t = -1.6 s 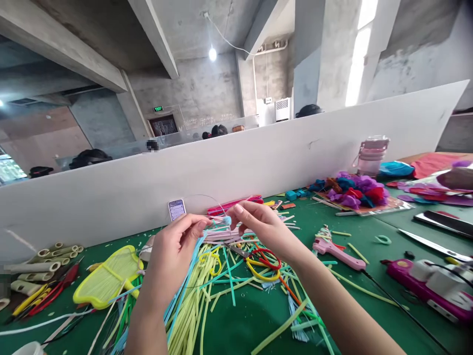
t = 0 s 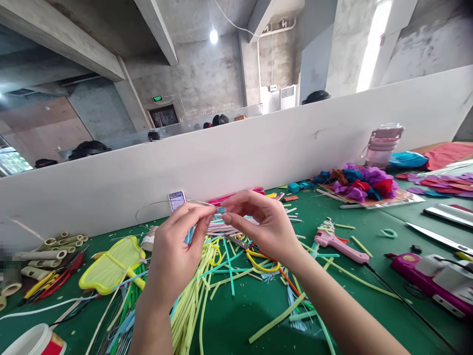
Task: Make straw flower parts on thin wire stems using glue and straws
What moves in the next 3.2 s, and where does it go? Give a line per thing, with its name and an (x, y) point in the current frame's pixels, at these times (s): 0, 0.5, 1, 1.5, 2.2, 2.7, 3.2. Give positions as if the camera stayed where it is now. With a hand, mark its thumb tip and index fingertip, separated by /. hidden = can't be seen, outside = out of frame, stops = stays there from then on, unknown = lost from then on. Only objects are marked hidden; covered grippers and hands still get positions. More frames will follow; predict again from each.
thin wire with small blue straw piece: (215, 208) (217, 216) (220, 219) (221, 212) (229, 226) (222, 215) (212, 212)
left hand: (210, 218)/(218, 215) (215, 225)/(223, 222) (220, 231)/(225, 233) (221, 231)/(230, 223) (226, 234)/(235, 240) (219, 226)/(228, 224) (210, 224)/(217, 218)
right hand: (221, 217)/(223, 210) (221, 229)/(231, 223) (230, 242)/(237, 228) (230, 228)/(237, 226) (231, 229)/(238, 235) (231, 226)/(234, 224) (230, 224)/(219, 222)

